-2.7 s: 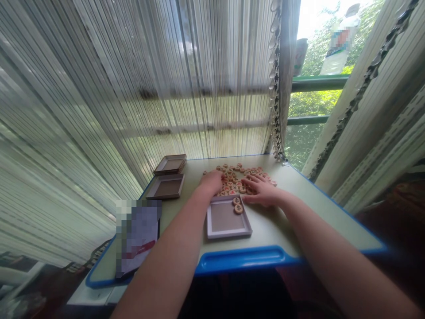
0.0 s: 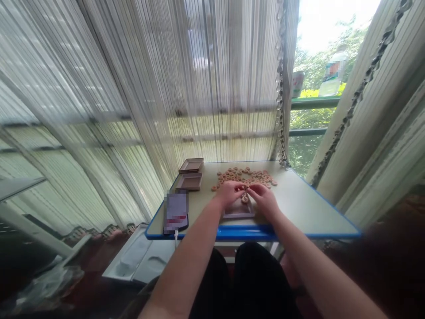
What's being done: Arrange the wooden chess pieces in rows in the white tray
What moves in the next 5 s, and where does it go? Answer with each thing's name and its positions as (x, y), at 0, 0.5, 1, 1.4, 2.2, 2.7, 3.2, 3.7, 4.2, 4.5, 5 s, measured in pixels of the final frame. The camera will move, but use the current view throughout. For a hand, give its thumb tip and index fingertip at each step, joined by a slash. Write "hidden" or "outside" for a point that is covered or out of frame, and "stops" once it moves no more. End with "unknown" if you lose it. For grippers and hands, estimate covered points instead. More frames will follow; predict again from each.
round wooden chess piece: (246, 188) (245, 189) (243, 194) (245, 198) stops
right hand: (247, 189)/(248, 188) (245, 191)/(245, 187) (246, 193)/(245, 195) (245, 191)/(246, 195) (250, 188)/(246, 190) (248, 188)/(244, 189) (249, 188)/(245, 191) (251, 190)/(246, 191) (252, 192)/(246, 190) (253, 192)/(248, 190) (256, 178)/(251, 177)

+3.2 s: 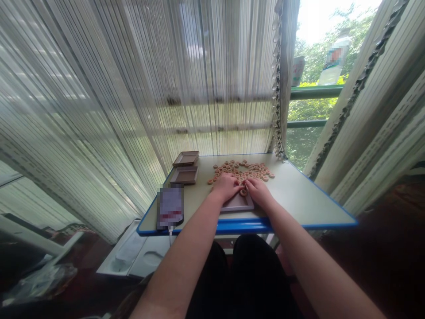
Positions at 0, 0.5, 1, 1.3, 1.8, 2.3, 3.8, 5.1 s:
left hand: (244, 187)/(239, 186) (239, 187)/(239, 188) (236, 186)/(239, 188) (232, 183)/(238, 185) (229, 172)/(233, 171) (227, 166)/(227, 168) (227, 171)/(232, 171) (227, 171)/(232, 173)
right hand: (247, 181)/(242, 184) (248, 183)/(243, 184) (249, 185)/(243, 184) (250, 185)/(245, 183) (253, 171)/(248, 170) (246, 167)/(244, 166) (240, 171)/(241, 172) (241, 169)/(242, 166)

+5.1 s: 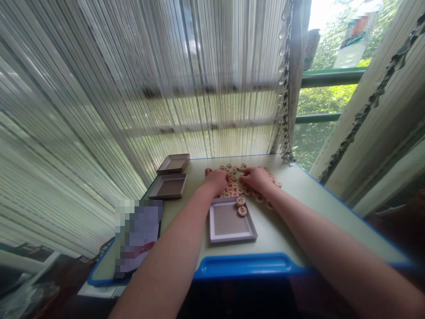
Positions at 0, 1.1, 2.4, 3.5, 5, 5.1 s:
left hand: (223, 180)/(229, 181) (224, 174)/(225, 173) (226, 178)/(229, 178) (227, 179)/(229, 180) (225, 176)/(226, 169) (227, 175)/(228, 173)
right hand: (241, 177)/(242, 172) (253, 175)/(251, 173) (246, 178)/(243, 177) (247, 177)/(248, 176) (242, 178)/(242, 175) (241, 179)/(241, 176)

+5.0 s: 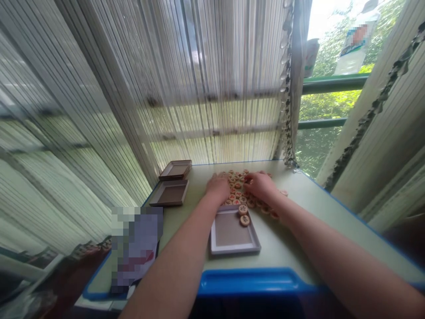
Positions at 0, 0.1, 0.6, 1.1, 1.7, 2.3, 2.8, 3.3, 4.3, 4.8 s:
left hand: (227, 182)/(229, 175) (229, 182)/(230, 179) (231, 187)/(235, 181) (235, 184)/(236, 181) (234, 184)/(237, 185) (227, 187)/(235, 184) (227, 179)/(227, 178) (222, 179)/(226, 176) (240, 187)/(242, 183) (241, 188)/(242, 186)
right hand: (245, 185)/(244, 182) (244, 186)/(243, 183) (246, 183)/(243, 180) (255, 180)/(258, 176) (247, 187)/(243, 184) (268, 191)/(269, 191) unknown

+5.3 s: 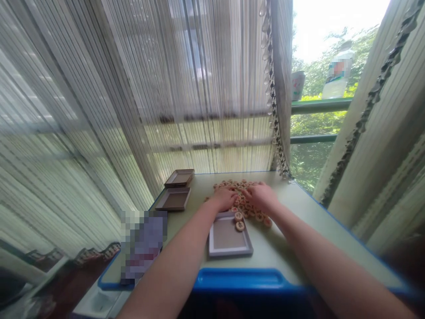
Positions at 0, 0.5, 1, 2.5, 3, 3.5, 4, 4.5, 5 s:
round wooden chess piece: hidden hidden hidden (241, 191) (237, 219) (241, 222) (241, 216) (243, 226) (243, 226)
left hand: (239, 196)/(240, 198) (242, 198)/(243, 197) (230, 185)/(231, 190) (204, 216)/(205, 213) (229, 221)/(230, 209) (240, 226)/(239, 216) (239, 223)/(239, 214) (238, 230)/(241, 229) (238, 231)/(242, 229)
right hand: (241, 191)/(249, 198) (244, 190)/(247, 196) (234, 196)/(235, 198) (240, 194)/(238, 194) (238, 224)/(238, 220) (241, 223)/(243, 218) (241, 224)/(241, 214) (244, 228)/(243, 221) (246, 229)/(244, 224)

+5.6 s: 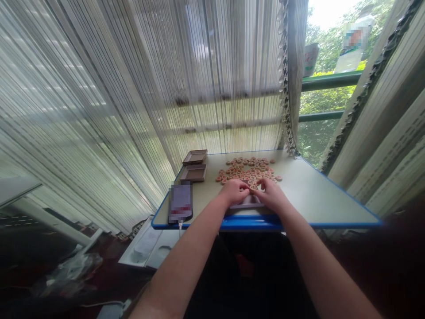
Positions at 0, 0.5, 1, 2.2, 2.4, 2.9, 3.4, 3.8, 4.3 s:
left hand: (248, 191)/(251, 190) (248, 191)/(251, 189) (234, 180)/(239, 176) (225, 177)/(227, 174) (221, 180)/(223, 173) (225, 181)/(226, 177) (226, 177)/(226, 179) (224, 170)/(225, 170) (232, 159)/(234, 157)
right hand: (253, 189)/(256, 186) (253, 189)/(255, 187) (253, 190)/(255, 187) (260, 195)/(256, 188) (260, 194)/(256, 188) (260, 193)/(256, 189) (259, 192)/(256, 189) (258, 186)/(257, 184) (249, 165)/(247, 164)

